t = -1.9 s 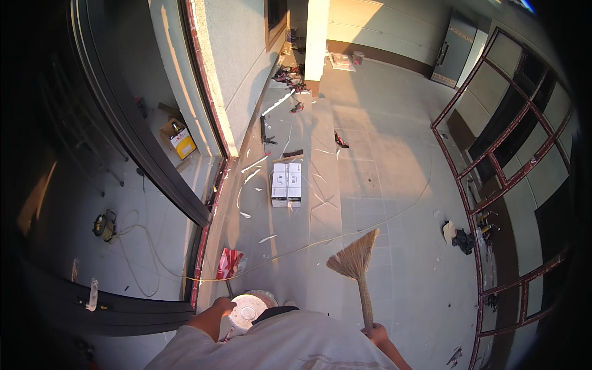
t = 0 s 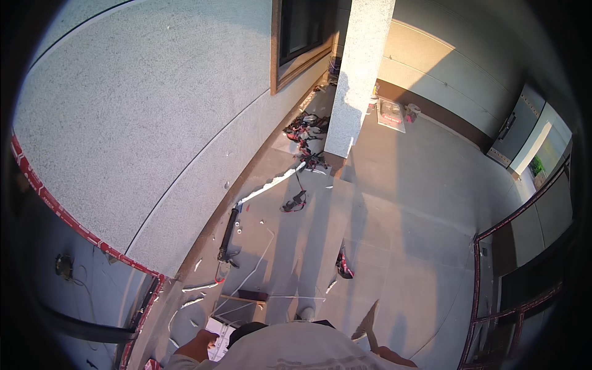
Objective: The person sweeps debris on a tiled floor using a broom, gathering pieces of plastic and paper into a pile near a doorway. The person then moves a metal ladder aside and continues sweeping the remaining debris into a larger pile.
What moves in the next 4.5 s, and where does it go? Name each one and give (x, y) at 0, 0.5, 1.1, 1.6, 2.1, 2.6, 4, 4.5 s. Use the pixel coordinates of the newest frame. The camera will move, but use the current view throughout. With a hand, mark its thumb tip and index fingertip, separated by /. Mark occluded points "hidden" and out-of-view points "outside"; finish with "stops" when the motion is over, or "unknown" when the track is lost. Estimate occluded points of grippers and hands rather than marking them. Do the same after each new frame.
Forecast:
straw broom: (369, 327) (339, 176) (283, 153) (370, 190) (313, 130) (307, 75) (336, 62) (339, 59)
long white foam strip: (271, 184) (271, 184) (267, 183) (361, 224) (403, 228) (403, 228) hidden hidden
small dark tape scrap: (295, 202) (295, 202) (295, 202) (344, 231) hidden hidden hidden hidden
left hand: (219, 336)/(220, 332) (234, 286)/(232, 286) (218, 200)/(218, 205) (232, 188)/(229, 194) (256, 139)/(252, 145) (304, 88)/(303, 93) (323, 54)/(321, 56) (331, 51)/(329, 53)
right hand: (370, 351)/(371, 351) (350, 219)/(353, 226) (296, 167)/(298, 170) (371, 203)/(367, 203) (333, 139)/(332, 141) (305, 84)/(304, 84) (337, 65)/(337, 65) (343, 60)/(343, 62)

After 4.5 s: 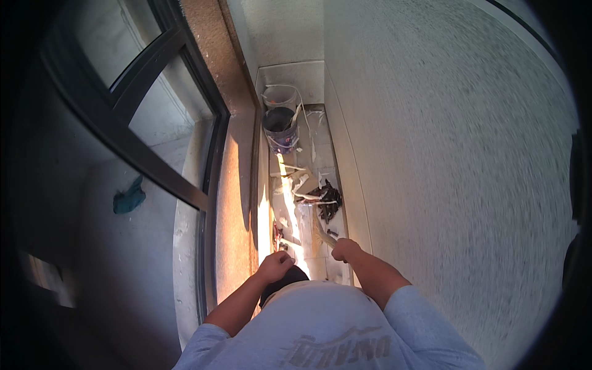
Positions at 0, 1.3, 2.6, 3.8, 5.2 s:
straw broom: (323, 234) (325, 145) (308, 103) (315, 107) (306, 176)
small bundle of black and red tape: (327, 200) (327, 200) (327, 200) (327, 200) (315, 223)
brown cardboard scrap: (303, 181) (303, 181) (303, 181) (303, 181) (297, 192)
left hand: (294, 262)/(289, 263) (303, 105)/(300, 100) (303, 178)/(303, 186) (295, 177)/(295, 182) (256, 175)/(247, 161)
right hand: (339, 253)/(341, 254) (340, 162)/(343, 161) (320, 124)/(322, 125) (323, 121)/(322, 122) (314, 210)/(312, 214)

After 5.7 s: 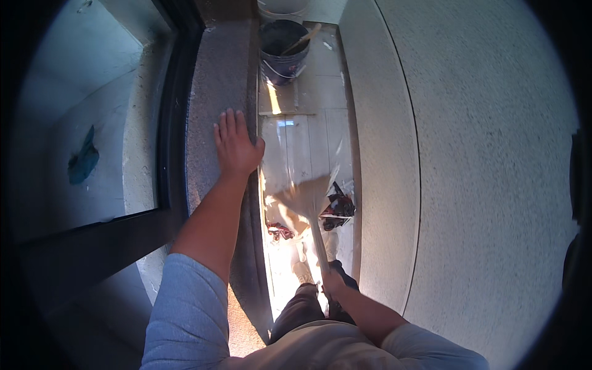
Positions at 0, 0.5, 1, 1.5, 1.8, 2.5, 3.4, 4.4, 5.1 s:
straw broom: (313, 217) (332, 186) (337, 284) (342, 227) (352, 128) (333, 42) (322, 122) (312, 145) (277, 206)
small bundle of black and red tape: (338, 209) (339, 276) stops
brown cardboard scrap: (291, 215) (304, 266) stops
left hand: (258, 138)/(238, 112) (263, 136)/(244, 110) (255, 137)/(237, 111) (258, 136)/(239, 112) (257, 138)/(239, 114) (251, 162)/(235, 137) (255, 152)/(241, 128) (268, 143)/(255, 129) (304, 217)/(304, 225)
right hand: (321, 274)/(319, 280) (352, 243)/(352, 245) (345, 327)/(341, 333) (373, 298)/(366, 303) (381, 207)/(389, 191) (360, 67)/(359, 68) (362, 164)/(363, 161) (355, 183)/(357, 176) (317, 102)/(310, 100)

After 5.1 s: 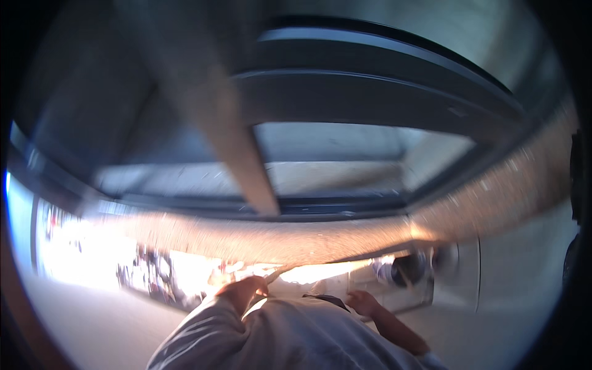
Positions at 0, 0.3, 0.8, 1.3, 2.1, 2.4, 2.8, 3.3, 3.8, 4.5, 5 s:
straw broom: (276, 274) (289, 285) (234, 284) (130, 280) (232, 304) (188, 299) (146, 282) (162, 293) (96, 272) (130, 261) (91, 255)
tangled pile of black and red tape scraps: (148, 273) (148, 273) (148, 273) (148, 273) (148, 273) (148, 273) (133, 269) (128, 263) (96, 257) (103, 256) (101, 261)
small bundle of black and red tape: (210, 307) (210, 307) (210, 307) (210, 307) (210, 307) (194, 301) (134, 286) (137, 281) hidden hidden hidden
brown cardboard scrap: hidden hidden hidden (216, 281) (216, 281) (191, 277) (114, 273) (68, 262) stops
left hand: (268, 292)/(262, 291) (284, 301)/(281, 300) (229, 301)/(228, 300) (144, 286)/(144, 286) (232, 329)/(231, 326) (194, 324)/(193, 322) (166, 307)/(162, 304) (161, 310)/(161, 310) (107, 290)/(108, 288) (128, 275)/(130, 277) (97, 271)/(99, 269)
right hand: (345, 302)/(349, 297) (383, 293)/(385, 287) (331, 271)/(334, 267) (270, 278)/(276, 273) (249, 275)/(251, 272) (261, 268)/(264, 266) (212, 263)/(214, 261) (170, 262)/(176, 259) (155, 255)/(161, 253) (135, 248)/(143, 246) (119, 243)/(124, 241)

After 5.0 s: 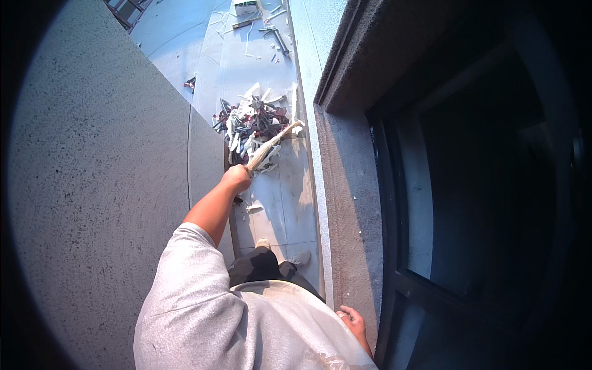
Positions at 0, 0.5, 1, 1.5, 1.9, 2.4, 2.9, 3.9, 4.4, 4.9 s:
straw broom: (268, 146) (244, 190) (224, 62) (268, 107) (287, 157) (238, 49) (233, 27) (218, 12) (273, 1) (284, 28)
tangled pile of black and red tape scraps: (254, 125) (278, 96) (278, 96) (278, 96) (278, 96) (247, 49) (180, 56) stops
left hand: (244, 180)/(249, 174) (220, 199)/(217, 195) (217, 91)/(216, 87) (248, 142)/(250, 139) (272, 156)/(270, 157) (227, 61)/(228, 62) (222, 43)/(222, 43) (208, 25)/(205, 30) (243, 12)/(242, 17) (211, 57)/(210, 63)
right hand: (340, 314)/(342, 308) (349, 285)/(350, 281) (339, 255)/(341, 255) (337, 237)/(338, 236) (337, 227)/(340, 224) (308, 129)/(313, 135) (303, 109)/(306, 115) (271, 22)/(272, 30) (271, 11)/(275, 14) (288, 36)/(295, 38)

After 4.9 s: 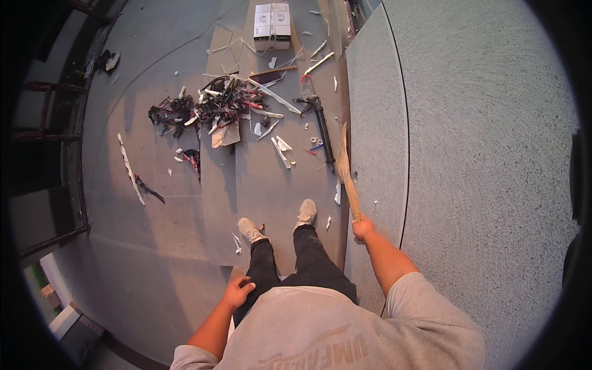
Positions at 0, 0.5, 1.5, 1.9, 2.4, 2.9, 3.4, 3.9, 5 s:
straw broom: (348, 178) (335, 238) (278, 190) (250, 173) (215, 125) (247, 95) (253, 61) (300, 59) (311, 33)
brown cardboard scrap: (225, 135) (225, 135) (225, 135) (225, 135) (172, 108) (185, 99) stops
left hand: (253, 285)/(250, 279) (211, 281)/(211, 280) (203, 279)/(204, 278) (203, 281)/(204, 278) (205, 295)/(207, 295) (219, 279)/(221, 278) (204, 239)/(205, 238) (211, 262)/(212, 262) (205, 259)/(211, 263)
right hand: (354, 222)/(360, 213) (338, 282)/(346, 277) (313, 241)/(317, 231) (254, 196)/(256, 197) (244, 168)/(252, 158) (271, 128)/(274, 122) (286, 101)/(290, 89) (320, 84)/(321, 80) (327, 50)/(328, 49)

